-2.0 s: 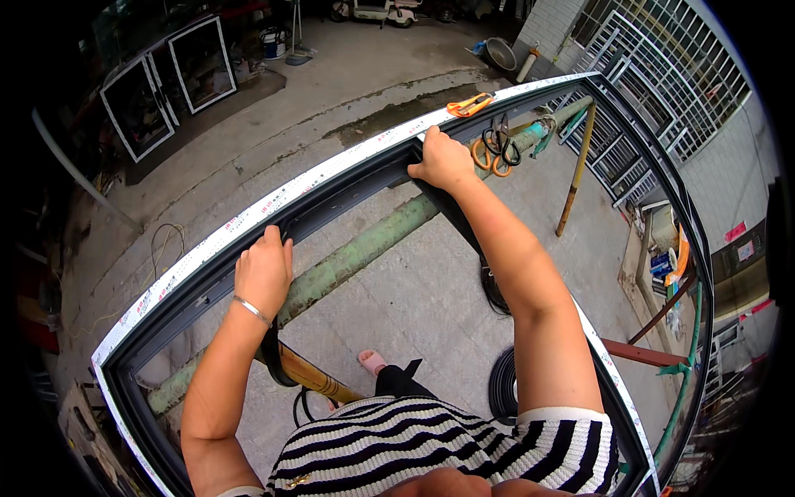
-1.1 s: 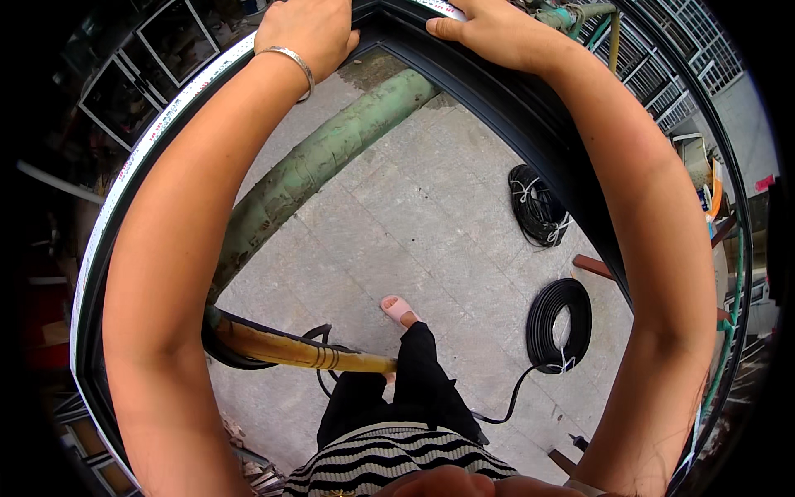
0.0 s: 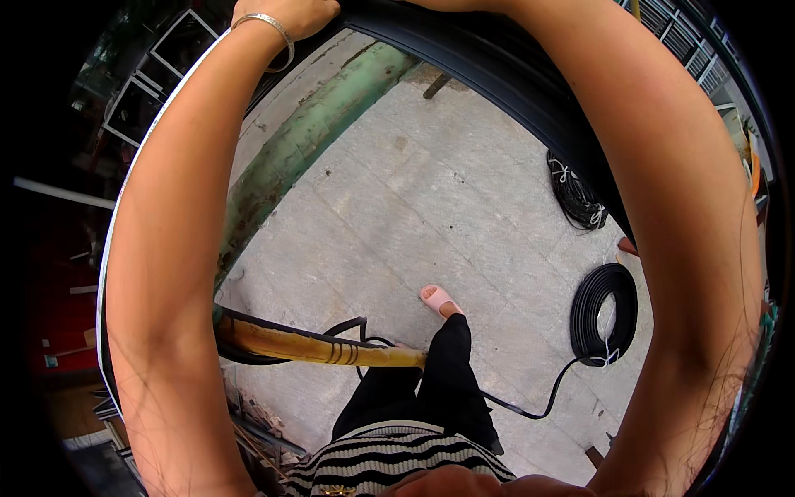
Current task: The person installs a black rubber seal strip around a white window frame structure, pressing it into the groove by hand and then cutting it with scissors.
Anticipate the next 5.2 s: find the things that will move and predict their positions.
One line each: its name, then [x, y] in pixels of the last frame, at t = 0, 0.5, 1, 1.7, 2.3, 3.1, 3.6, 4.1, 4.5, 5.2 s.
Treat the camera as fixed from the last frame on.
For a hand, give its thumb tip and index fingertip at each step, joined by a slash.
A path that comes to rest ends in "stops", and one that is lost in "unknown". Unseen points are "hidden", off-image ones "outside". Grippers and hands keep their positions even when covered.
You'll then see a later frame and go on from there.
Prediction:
black rubber seal strip: [236, 354] [221, 342] [517, 397] stops
left hand: [327, 4]/outside outside [290, 9]/outside outside [293, 13]/outside outside unknown
right hand: outside outside [425, 305]/[422, 299] [423, 305]/[421, 302] [420, 307]/[418, 303] [414, 308]/[411, 304] [516, 382]/[520, 377] [513, 411]/[515, 408] [508, 420]/[509, 416] [499, 417]/[500, 414]

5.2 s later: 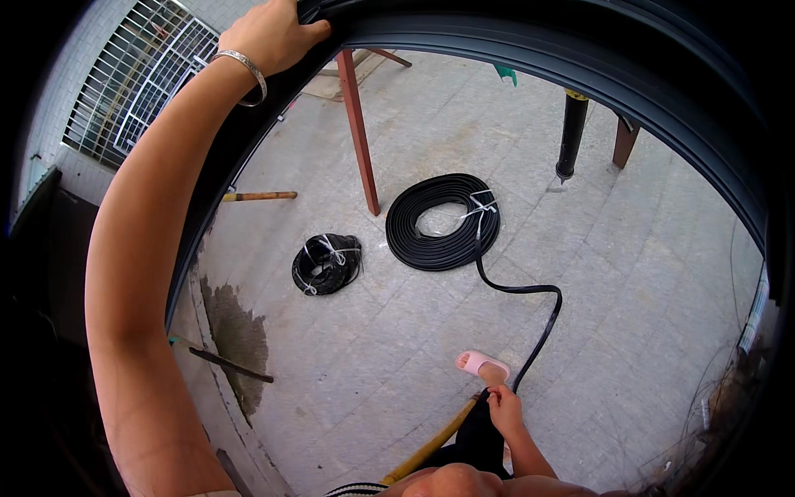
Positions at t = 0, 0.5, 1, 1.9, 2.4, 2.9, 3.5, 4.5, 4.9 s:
black rubber seal strip: [558, 296] [558, 296] [558, 296] [558, 296] outside outside outside stops
left hand: [318, 28]/[286, 19] [268, 76]/[266, 27] [280, 62]/[270, 26] outside outside outside outside outside outside
right hand: [491, 395]/[490, 392] [495, 393]/[493, 390] [497, 387]/[495, 385] [321, 378]/[322, 373] outside outside outside stops

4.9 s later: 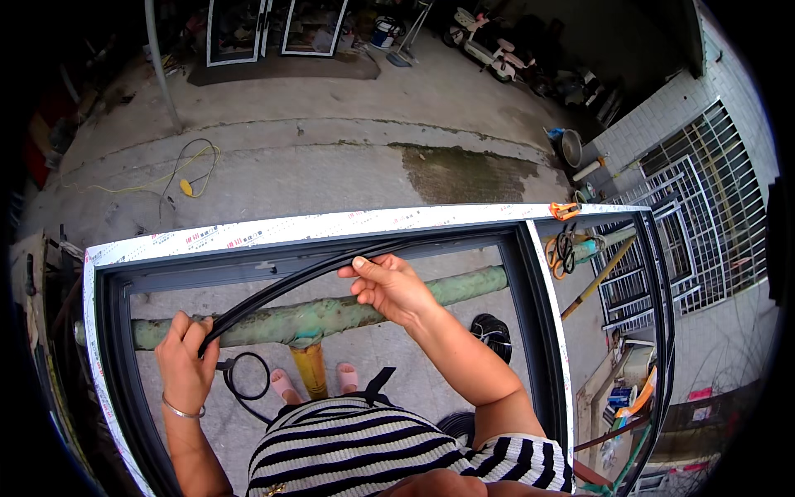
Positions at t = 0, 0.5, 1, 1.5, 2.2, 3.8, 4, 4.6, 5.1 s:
black rubber seal strip: [283, 286] [269, 279] [258, 268] [242, 267] [218, 259] [266, 247] [273, 246] [200, 269] [195, 274]
left hand: [213, 341]/[207, 327] [206, 333]/[200, 311] [198, 310]/[189, 291] [204, 289]/[193, 282] [208, 274]/[193, 263] [261, 259]/[261, 214] [266, 258]/[263, 212] [312, 256]/[309, 211] [318, 252]/[315, 207]
right hand: [356, 255]/[347, 267] [353, 250]/[346, 263] [356, 247]/[348, 260] [362, 245]/[356, 257] [258, 270]/[243, 216] [286, 258]/[282, 211] [317, 256]/[316, 207] [357, 251]/[364, 206] [346, 252]/[362, 204]

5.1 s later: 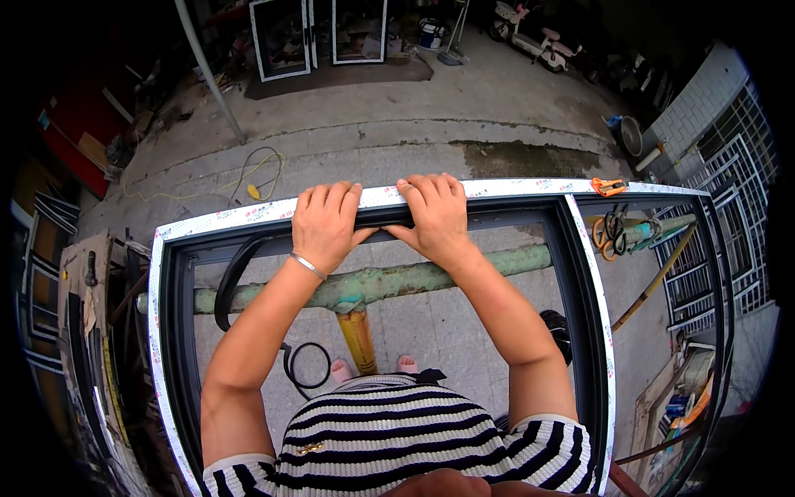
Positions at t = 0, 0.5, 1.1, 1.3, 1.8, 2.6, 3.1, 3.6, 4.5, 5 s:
black rubber seal strip: [255, 245] [258, 243] [257, 243] [258, 240] [254, 244] [240, 259] [235, 268] [236, 283] [240, 282] [239, 269]
left hand: [366, 229]/[360, 187] [403, 219]/[392, 182] [399, 227]/[401, 182] [398, 225]/[402, 182] [376, 229]/[382, 182] [332, 232]/[328, 185] [306, 236]/[301, 188] [306, 243]/[298, 225] [238, 344]/[226, 336] [254, 325]/[229, 313]
right hand: [392, 228]/[401, 183] [428, 218]/[443, 178] [432, 228]/[437, 184] [428, 225]/[434, 185] [443, 222]/[446, 183] [369, 231]/[378, 176] [339, 230]/[344, 184] [369, 230]/[356, 180] [366, 224]/[354, 176] [203, 385]/[162, 361]

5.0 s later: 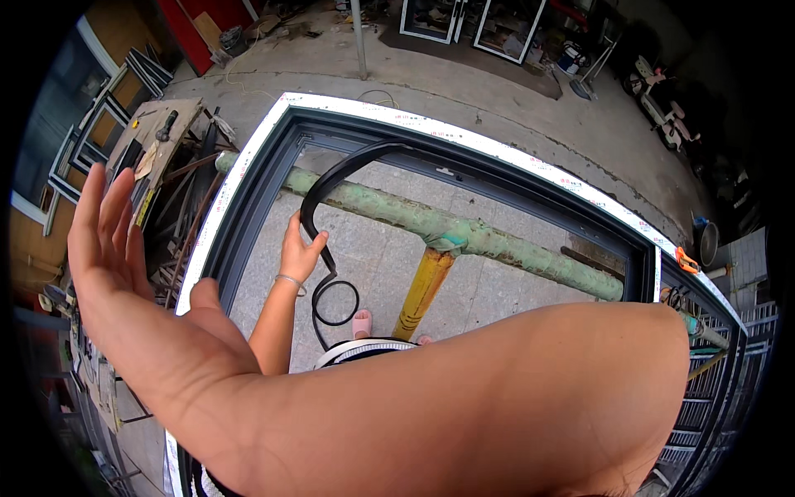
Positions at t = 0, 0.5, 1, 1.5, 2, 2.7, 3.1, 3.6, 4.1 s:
black rubber seal strip: [335, 174] [328, 186] [315, 172] [298, 133] [303, 131] [299, 129] [310, 115] [305, 243] [299, 127]
left hand: [320, 234]/[300, 212] [311, 237]/[308, 236] [291, 241]/[282, 227] [287, 174]/[279, 178] [290, 152]/[288, 157] [299, 148]/[289, 156] [305, 136]/[291, 149] [282, 137]/[266, 142] [298, 134]/[284, 144]
right hand: [274, 244]/[240, 198] [373, 236]/[366, 193] [413, 188]/[425, 186] [376, 175]/[388, 175] [327, 136]/[328, 98] [323, 143]/[324, 103] [334, 117]/[331, 90] [715, 274]/[717, 278] [668, 304]/[674, 313]

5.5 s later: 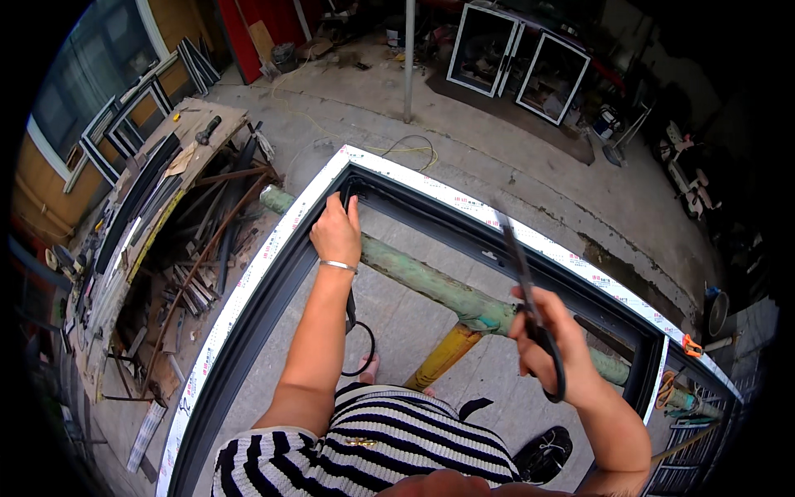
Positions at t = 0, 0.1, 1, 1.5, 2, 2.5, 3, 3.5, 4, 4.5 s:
black rubber seal strip: [352, 184] [359, 182] [352, 201] [354, 220] [360, 248] [366, 261] [368, 271] stops
black-handled scissors: [529, 304] [482, 301] [424, 243] [434, 261] [439, 291] [442, 310] [443, 323] [448, 330] [454, 328] [451, 251]
left hand: [355, 197]/[339, 195] [362, 196]/[346, 194] [348, 221]/[341, 209] [339, 243]/[342, 235] [340, 278]/[346, 266] [354, 295]/[354, 275] [358, 304]/[357, 280] [361, 308]/[358, 283] [352, 303]/[360, 291] [345, 291]/[359, 287]
right hand: [526, 345]/[525, 292] [469, 327]/[466, 291] [404, 243]/[415, 254] [415, 265]/[428, 277] [418, 298]/[437, 311] [413, 321]/[435, 329] [417, 337]/[439, 335] [429, 339]/[440, 336] [455, 351]/[461, 325] [479, 261]/[450, 239]

